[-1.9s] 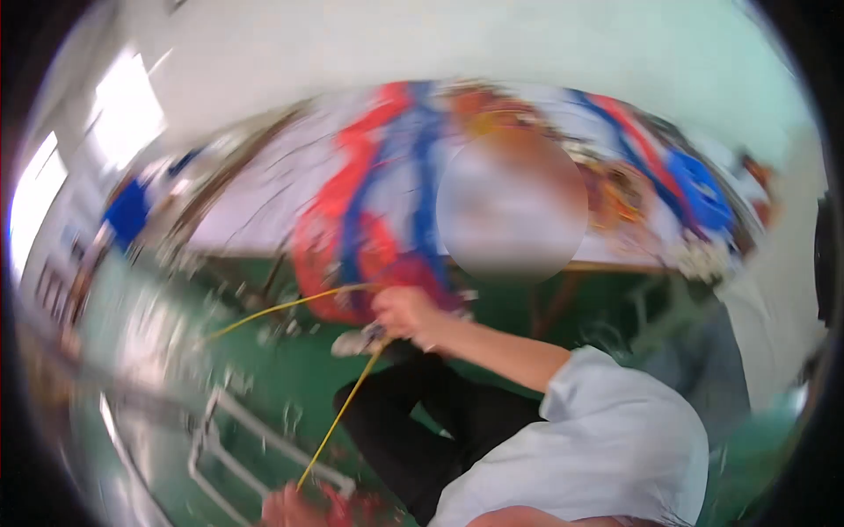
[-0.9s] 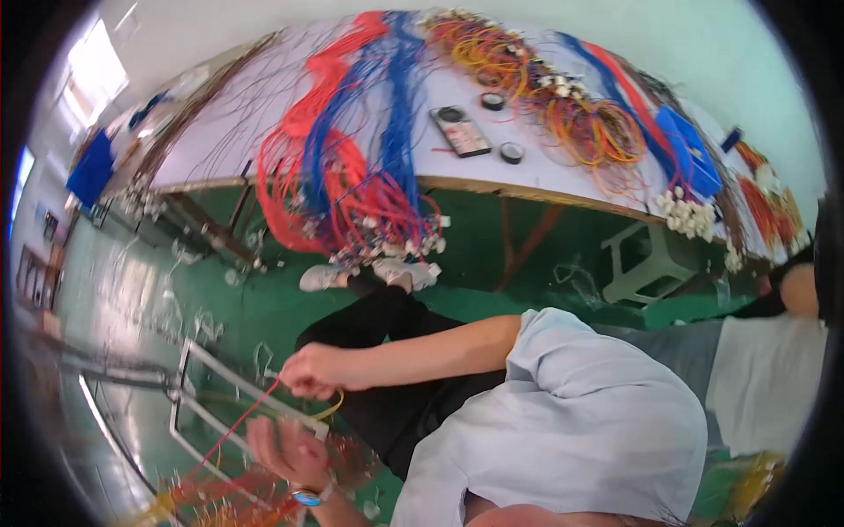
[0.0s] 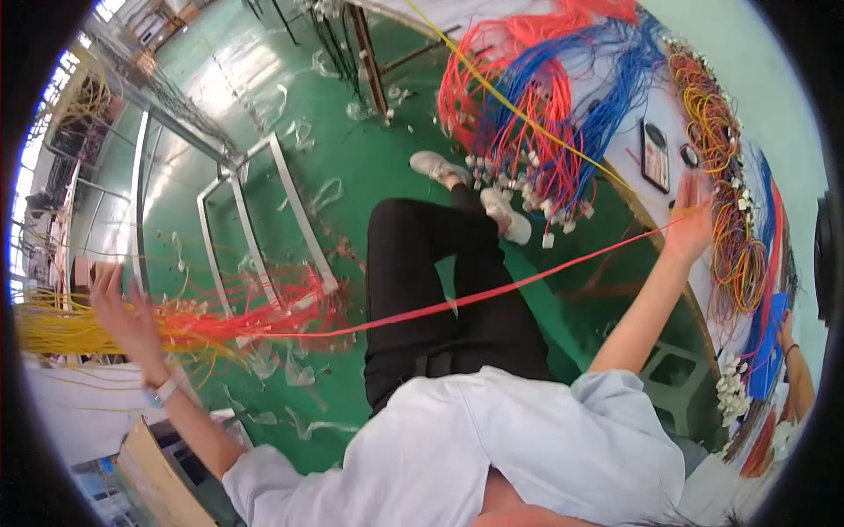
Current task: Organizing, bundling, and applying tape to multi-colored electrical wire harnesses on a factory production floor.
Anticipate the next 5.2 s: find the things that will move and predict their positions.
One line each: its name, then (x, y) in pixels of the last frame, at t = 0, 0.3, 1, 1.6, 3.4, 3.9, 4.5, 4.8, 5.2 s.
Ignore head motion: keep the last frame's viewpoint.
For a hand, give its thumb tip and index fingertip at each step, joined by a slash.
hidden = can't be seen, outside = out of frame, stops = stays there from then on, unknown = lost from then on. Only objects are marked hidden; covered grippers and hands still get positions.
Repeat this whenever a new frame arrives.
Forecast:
joined yellow and red wire: (633, 217) (561, 248) (319, 273) (343, 239) (402, 212) (408, 209) (405, 217) (388, 227) (382, 191)
left hand: (137, 277)/(123, 261) (357, 318)/(353, 303) (326, 274)/(325, 262) (314, 295)/(307, 271) (421, 206)/(431, 203) (391, 223)/(401, 222) (374, 226)/(384, 222) (352, 236)/(367, 238) (365, 221)/(390, 218)
right hand: (707, 192)/(702, 193) (729, 172)/(733, 186) (342, 284)/(349, 286) (352, 251)/(375, 249) (460, 128)/(496, 137) (515, 110)/(538, 132) (503, 123)/(532, 141) (471, 162)/(491, 149) (377, 219)/(390, 185)

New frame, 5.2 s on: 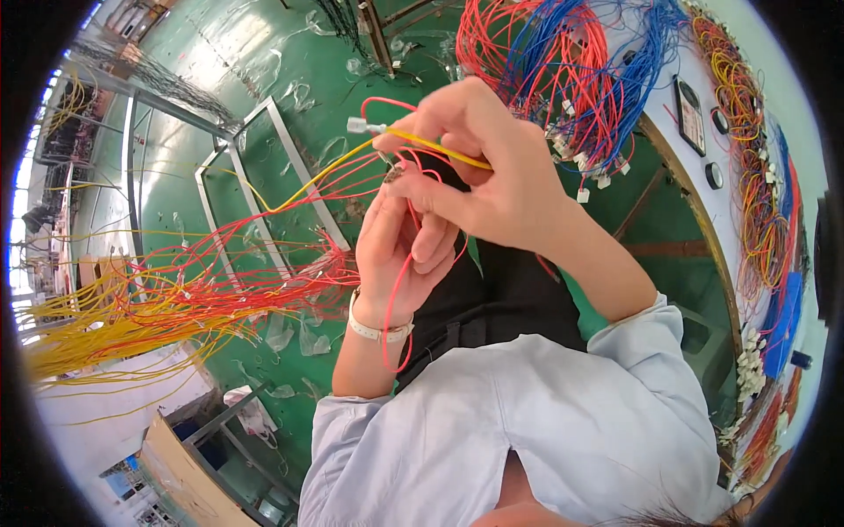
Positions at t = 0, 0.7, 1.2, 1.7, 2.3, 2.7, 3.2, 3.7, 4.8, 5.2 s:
joined yellow and red wire: (415, 141) (412, 241) (393, 242) (415, 133) (519, 147) (531, 248) (466, 297) (466, 282) (462, 200) (531, 256)
brown wire with white connector: hidden hidden hidden hidden hidden hidden hidden (399, 63) (410, 85) (496, 131)
left hand: (392, 181)/(426, 175) (377, 193)/(412, 201) (422, 190)/(405, 195) (317, 216)/(329, 213) (397, 168)/(342, 140) (410, 209)/(399, 152) (418, 307)/(416, 320) (396, 88)/(389, 71) (375, 67)/(405, 106) (443, 75)/(467, 138)
right hand: (412, 177)/(431, 132) (405, 202)/(410, 180) (390, 214)/(403, 178) (482, 118)/(469, 117) (647, 111)/(634, 136) (754, 208)/(726, 210) (471, 215)/(471, 233) (473, 222)/(471, 229) (459, 142)/(462, 111) (527, 187)/(544, 188)

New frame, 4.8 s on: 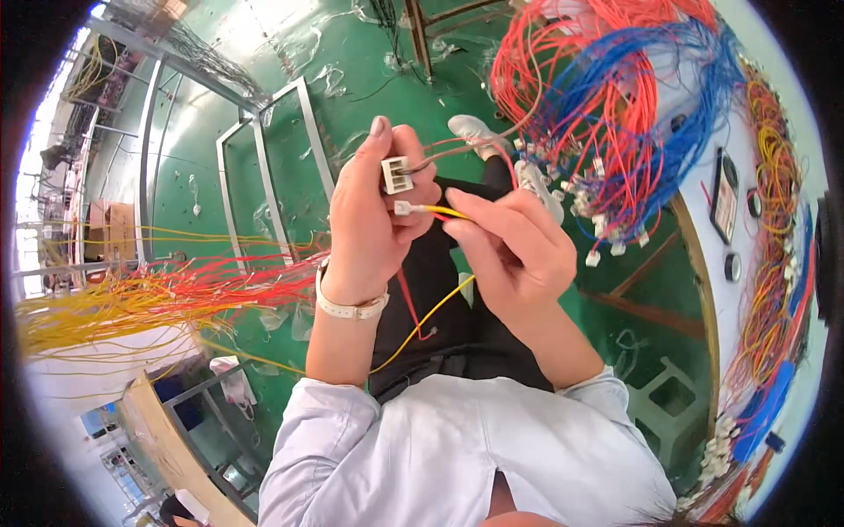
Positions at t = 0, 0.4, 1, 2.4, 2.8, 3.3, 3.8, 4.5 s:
joined yellow and red wire: (442, 296) (490, 384) (486, 373) hidden (396, 310) (402, 338) (340, 282) hidden
brown wire with white connector: (397, 174) (469, 293) (508, 307) (284, 329) (404, 289) (484, 371) (301, 270) (308, 313)
left hand: (373, 121)/(400, 176) (438, 169)/(452, 252) (451, 205)/(493, 248) (290, 290)/(303, 264) (421, 286)/(428, 277) (483, 370)/(491, 360) (322, 243)/(328, 231) (304, 285)/(316, 270)
right hand: (454, 225)/(462, 194) (506, 316)/(524, 322) (522, 303)/(520, 307) (477, 226)/(473, 230) (488, 284)/(482, 268) (422, 299)/(426, 315) (489, 333)/(496, 343) (527, 241)/(519, 254)

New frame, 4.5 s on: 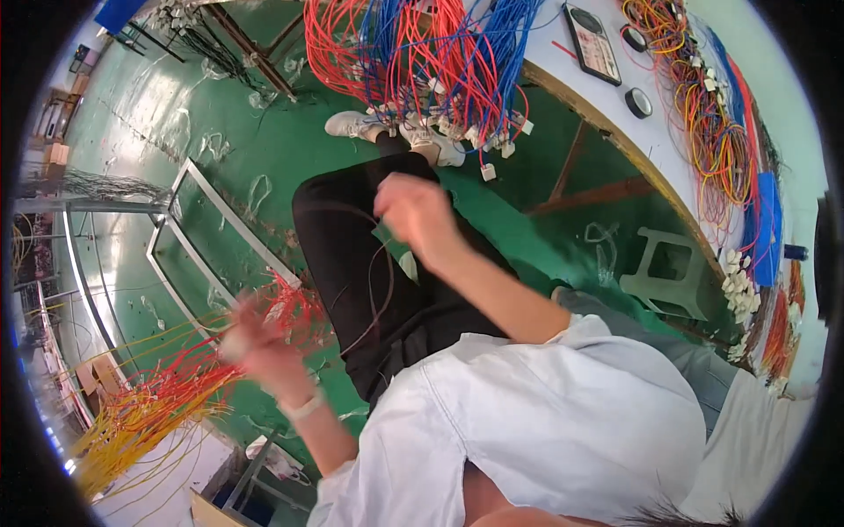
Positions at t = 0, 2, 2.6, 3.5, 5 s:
joined yellow and red wire: hidden (346, 232) (284, 310) (255, 301) (242, 295)
brown wire with white connector: (237, 343) (413, 139) (298, 319) (289, 307) (259, 259)
red and blue wire pair with white connector: hidden (434, 133) (341, 266) (346, 301) (323, 239)
left hand: (244, 326)/(249, 309) (429, 136)/(432, 139) (320, 306)/(319, 305) (312, 294)/(329, 290) (275, 240)/(295, 233)
right hand: (402, 185)/(400, 201) (624, 166)/(615, 159) (352, 235)/(353, 228) (358, 294)/(361, 288) (347, 254)/(338, 231)

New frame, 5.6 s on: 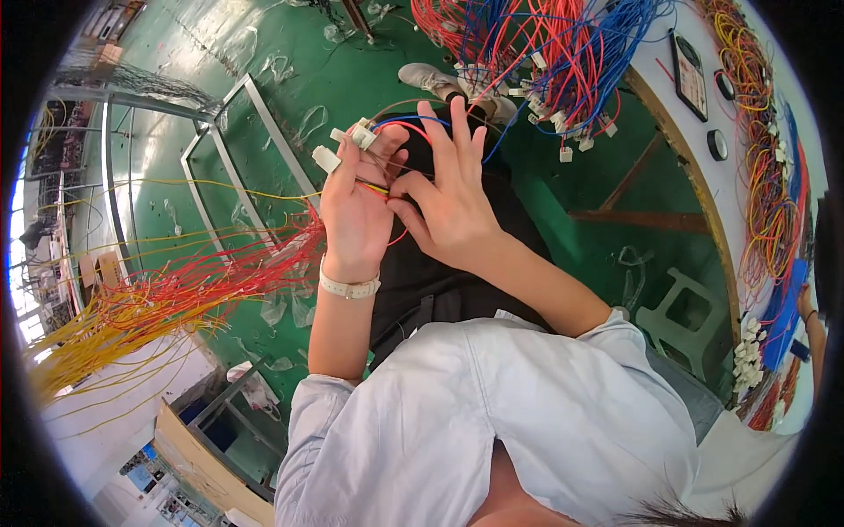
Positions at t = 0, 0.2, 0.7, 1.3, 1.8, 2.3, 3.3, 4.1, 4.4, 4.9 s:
joined yellow and red wire: (369, 188) (382, 184) (382, 174) (404, 170) (371, 179) (405, 168) (357, 160) (365, 160) (389, 153) (350, 226)
brown wire with white connector: (326, 159) (342, 151) (342, 123) (361, 131) (381, 133) (409, 140) (403, 139) (440, 157) (449, 150) (399, 148)
red and blue wire pair with white connector: (402, 124) (412, 124) (416, 132) (429, 145) (452, 155) (460, 150) (467, 150) (497, 158) (516, 173) (475, 143)
black tape roll: (717, 145) (717, 145) (717, 145) (717, 145) (717, 145) (717, 145) (717, 145) (717, 145) (717, 145) (594, 143)
left hand: (343, 141)/(381, 128) (356, 136)/(386, 125) (363, 112)/(386, 119) (378, 121)/(396, 128) (396, 120)/(422, 130) (429, 124)/(445, 133) (424, 120)/(448, 134) (472, 150)/(470, 154) (485, 160)/(483, 164) (429, 139)/(455, 148)
right hand: (402, 203)/(409, 191) (428, 203)/(436, 199) (529, 231)/(542, 239) (634, 201)/(636, 204) (716, 140)/(722, 119) (639, 163)/(615, 150) (479, 141)/(479, 136) (519, 158)/(523, 155) (602, 141)/(620, 128) (620, 153)/(589, 148)

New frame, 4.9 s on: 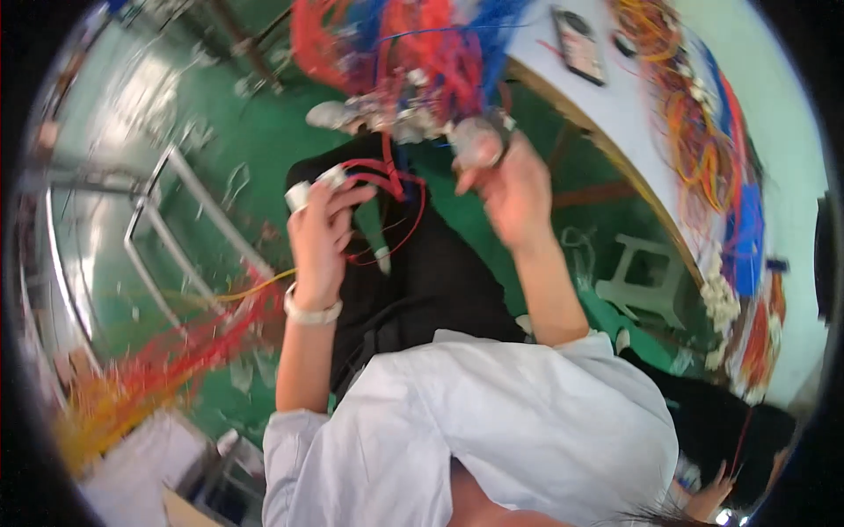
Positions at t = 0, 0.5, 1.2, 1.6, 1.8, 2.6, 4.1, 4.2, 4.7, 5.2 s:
joined yellow and red wire: (270, 281) (252, 251) (302, 267) (294, 253) (283, 233) (278, 242) (285, 257) (283, 258) (259, 262) (261, 269)
brown wire with white connector: (298, 198) (289, 197) (339, 207) (343, 216) (359, 233) (365, 232) (322, 208) (319, 211) (293, 215) (291, 212)
red and blue wire pair with white connector: (367, 174) (345, 173) (384, 185) (378, 187) (379, 194) (375, 197) (378, 191) (377, 190) (361, 190) (358, 190)
black tape roll: (477, 142) (350, 227) (385, 236) (396, 226) (399, 231) (393, 238) (383, 214) (382, 213) (369, 209) (366, 193)
left hand: (322, 182)/(351, 183) (314, 179)/(327, 179) (358, 192)/(368, 193) (376, 204)/(380, 206) (380, 209)/(373, 210) (375, 222)/(366, 215) (349, 193)/(363, 217) (346, 197)/(359, 222) (325, 199)/(343, 224) (320, 199)/(336, 208)
right hand: (506, 143)/(476, 148) (378, 225)/(369, 226) (390, 214)/(394, 210) (393, 181)/(393, 178) (393, 185)/(393, 182) (384, 192)/(383, 190) (379, 210)/(381, 172) (376, 210)/(382, 172) (407, 216)/(403, 152) (353, 219)/(346, 178)

